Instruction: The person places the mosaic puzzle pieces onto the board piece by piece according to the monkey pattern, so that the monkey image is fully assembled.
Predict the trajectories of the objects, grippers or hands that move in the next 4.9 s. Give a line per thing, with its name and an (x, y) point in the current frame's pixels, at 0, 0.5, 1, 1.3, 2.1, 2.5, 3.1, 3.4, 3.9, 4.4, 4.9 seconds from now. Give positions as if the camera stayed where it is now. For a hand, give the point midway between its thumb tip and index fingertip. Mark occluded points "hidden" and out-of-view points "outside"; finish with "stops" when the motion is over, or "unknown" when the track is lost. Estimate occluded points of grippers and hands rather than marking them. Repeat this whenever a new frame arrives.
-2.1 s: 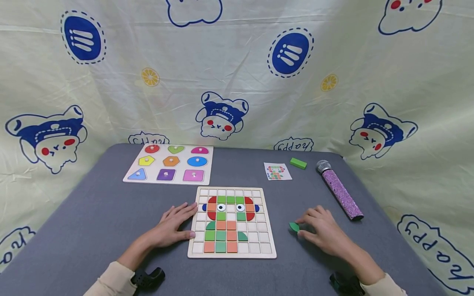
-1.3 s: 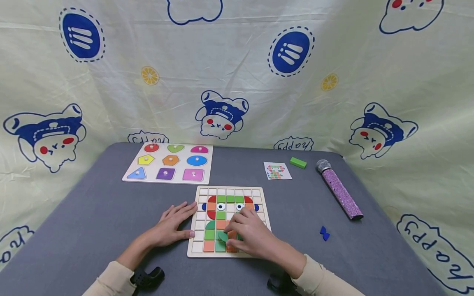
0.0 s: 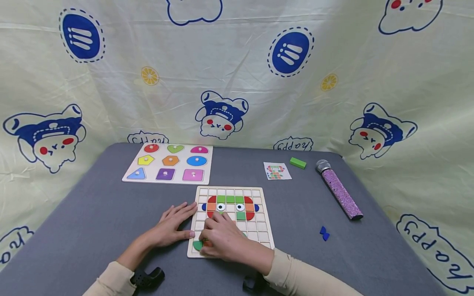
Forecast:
blue semicircle puzzle piece: (323, 230) (323, 230) (323, 230) (323, 230) (324, 230) (324, 229) (320, 228) (299, 226) (252, 224) (218, 231) (203, 233)
right hand: (209, 245) (216, 240) (260, 226) (289, 224) (327, 230) (328, 230) (324, 228) (304, 225) (259, 224) (225, 230) (209, 231)

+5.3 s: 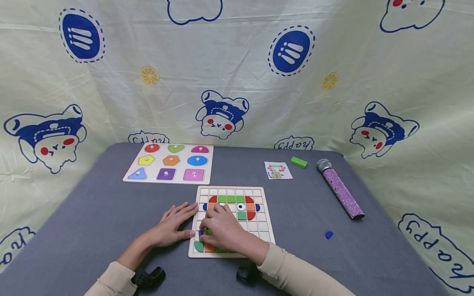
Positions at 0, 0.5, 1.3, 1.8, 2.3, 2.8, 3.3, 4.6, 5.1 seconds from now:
blue semicircle puzzle piece: (329, 234) (329, 234) (329, 234) (329, 234) (329, 234) (329, 234) (327, 238) (270, 224) (231, 218)
right hand: (209, 233) (211, 236) (217, 234) (270, 224) (317, 223) (336, 223) (334, 231) (277, 224) (238, 219)

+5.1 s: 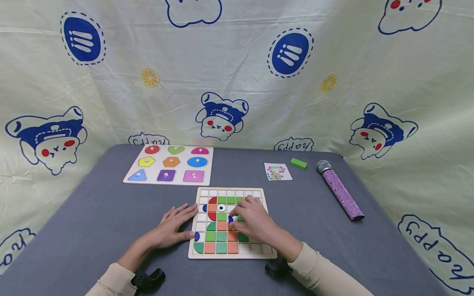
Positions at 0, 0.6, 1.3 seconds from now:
blue semicircle puzzle piece: (231, 220) (207, 224) (201, 225)
right hand: (238, 220) (215, 224) (211, 224)

